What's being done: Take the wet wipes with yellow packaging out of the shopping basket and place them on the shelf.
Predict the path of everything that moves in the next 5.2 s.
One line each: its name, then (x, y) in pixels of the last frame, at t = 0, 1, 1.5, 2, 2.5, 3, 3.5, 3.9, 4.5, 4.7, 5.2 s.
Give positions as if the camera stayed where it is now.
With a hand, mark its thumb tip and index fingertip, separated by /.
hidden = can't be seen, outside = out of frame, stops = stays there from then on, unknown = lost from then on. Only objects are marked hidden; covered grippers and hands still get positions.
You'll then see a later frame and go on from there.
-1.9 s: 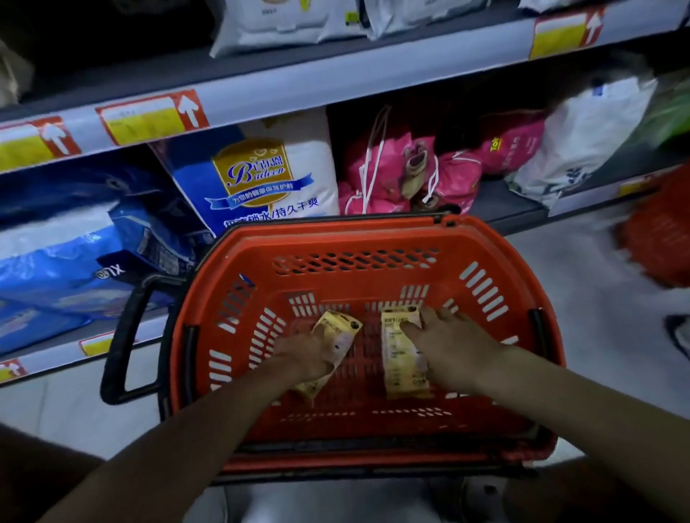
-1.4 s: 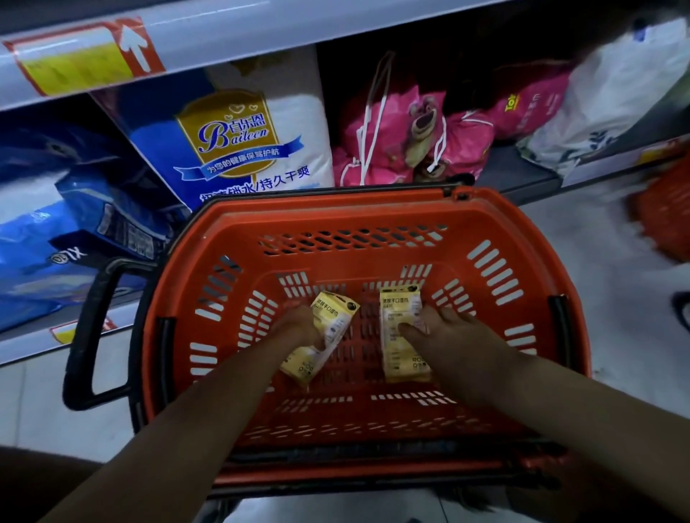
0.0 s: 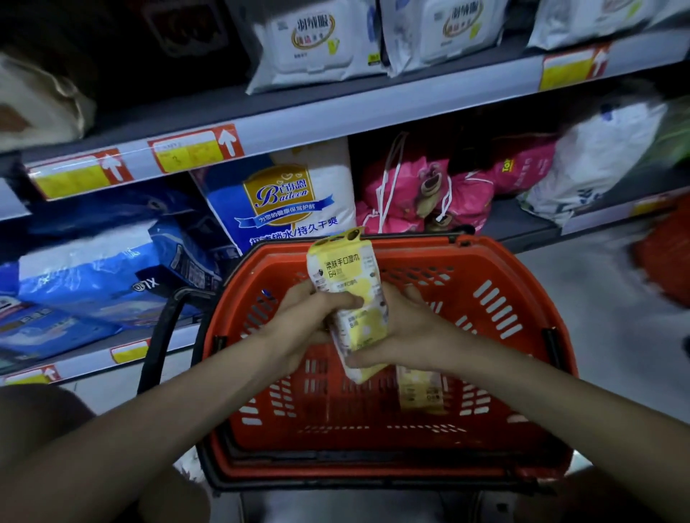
yellow wet wipes pack: (350, 303) (399, 284) (418, 273) (356, 246) (342, 203) (375, 51) outside outside outside outside outside
left hand: (361, 306)/(361, 285) (335, 267)/(356, 260) (324, 255)/(345, 250) (363, 245)/(361, 221) (310, 205)/(344, 199) outside unknown
right hand: (344, 362)/(354, 287) (383, 293)/(377, 255) (420, 273)/(378, 239) (371, 261)/(366, 221) (354, 259)/(369, 184) (359, 119)/outside unknown

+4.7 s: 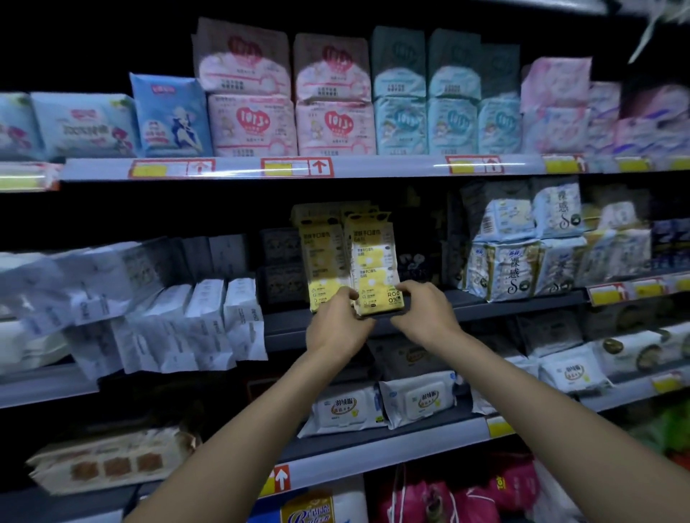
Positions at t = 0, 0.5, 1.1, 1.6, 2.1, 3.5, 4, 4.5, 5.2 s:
left hand: (372, 317)/(356, 293) (379, 377)/(355, 322) outside/(366, 518) outside outside outside outside outside outside
right hand: (395, 318)/(397, 281) (385, 380)/(407, 318) outside outside outside outside outside outside outside

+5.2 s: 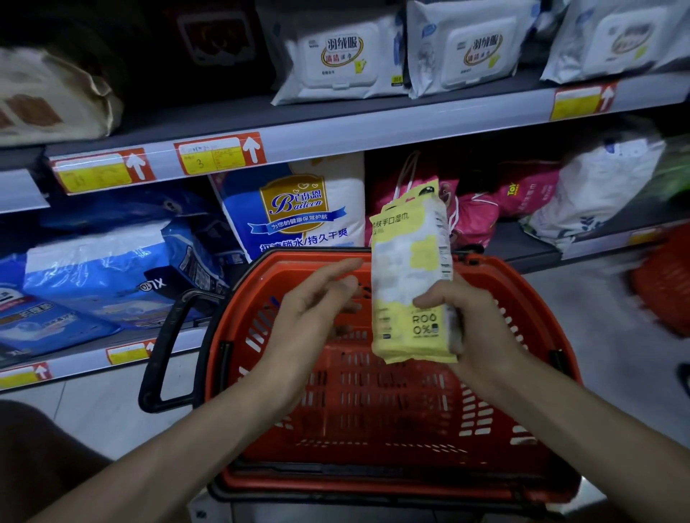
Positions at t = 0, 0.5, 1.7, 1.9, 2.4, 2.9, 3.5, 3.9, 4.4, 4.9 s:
yellow wet wipes pack: (413, 275) (347, 245) outside outside outside outside outside outside outside outside
left hand: (350, 278)/(365, 260) (350, 269)/(348, 243) outside outside unknown
right hand: (413, 301)/(401, 261) (402, 275)/(385, 238) outside unknown

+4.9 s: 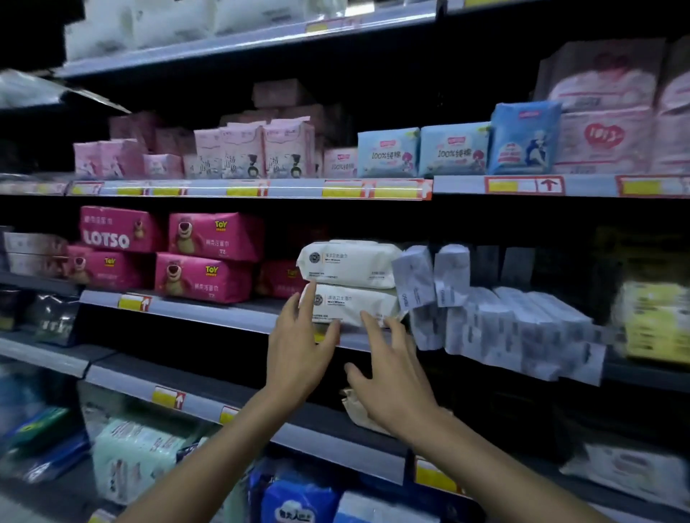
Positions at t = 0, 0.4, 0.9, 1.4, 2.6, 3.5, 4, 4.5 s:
pair of pale blue-white wipe packs: (433, 276) (433, 276) (433, 276) (433, 276) (433, 276) (428, 273) (435, 271) (441, 261)
row of pale blue-white wipe packs: (507, 332) (507, 332) (507, 332) (507, 332) (507, 332) (487, 321) stops
left hand: (334, 319)/(310, 278) (344, 294)/(322, 261) (340, 300)/(322, 266) (327, 319)/(330, 280) (504, 364)/(497, 307) (502, 346)/(488, 297) (433, 294)/(400, 275) (431, 272)/(423, 260)
right hand: (347, 357)/(364, 303) (353, 343)/(374, 286) (359, 346)/(361, 294) (351, 336)/(365, 279) (542, 332)/(556, 296) (509, 329)/(538, 295) (494, 296)/(502, 269) (449, 271)/(458, 246)

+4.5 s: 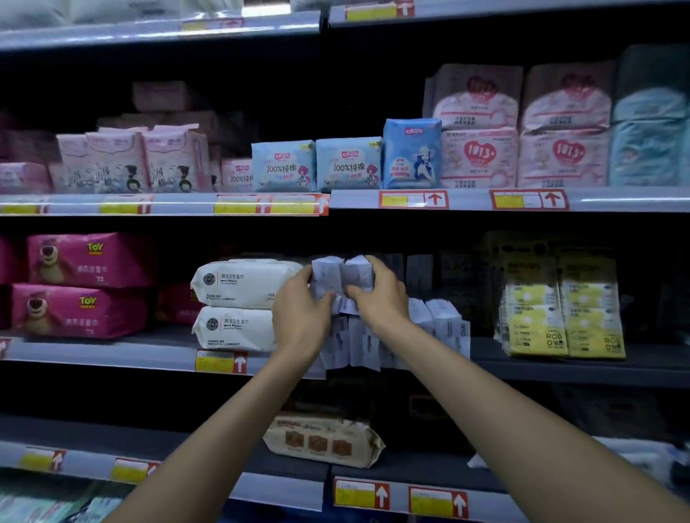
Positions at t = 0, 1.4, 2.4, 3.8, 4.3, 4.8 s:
pair of pale blue-white wipe packs: (342, 277) (342, 290) stops
left hand: (331, 291)/(323, 278) (336, 345)/(314, 340) (318, 352)/(311, 339) (383, 305)/(375, 295) (380, 306)/(374, 301) (380, 305)/(372, 300)
right hand: (351, 287)/(359, 260) (419, 356)/(460, 319) (416, 352)/(473, 310) (398, 277)/(408, 288) (391, 281)/(390, 281) (411, 288)/(417, 291)

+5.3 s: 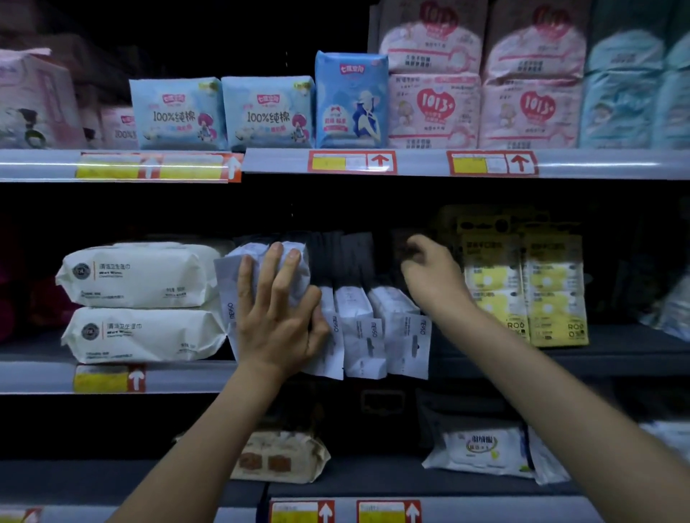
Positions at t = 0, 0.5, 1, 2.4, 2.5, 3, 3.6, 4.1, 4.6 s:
yellow wet wipes pack: (554, 286) (554, 286) (554, 286) (571, 274) (567, 281) (555, 281) (559, 278) (565, 277) (587, 273)
yellow wet wipes pack: (494, 280) (494, 280) (494, 280) (509, 279) (508, 280) (498, 279) (494, 275) (497, 273) (515, 273)
row of pale blue-white wipe packs: (347, 332) (341, 330) (332, 332) (315, 332) stops
left hand: (312, 295)/(304, 292) (310, 296)/(303, 291) (317, 298)/(316, 255) (507, 345)/(490, 278) (512, 335)/(502, 266) (500, 329)/(515, 254) (493, 330)/(512, 269) (489, 316)/(507, 257) (487, 340)/(487, 290)
right hand: (408, 261)/(400, 247) (384, 328)/(380, 325) (352, 327)/(364, 284) (542, 325)/(555, 267) (562, 330)/(572, 270) (548, 327)/(559, 264) (556, 331)/(548, 265) (553, 326)/(541, 258) (531, 309)/(524, 256)

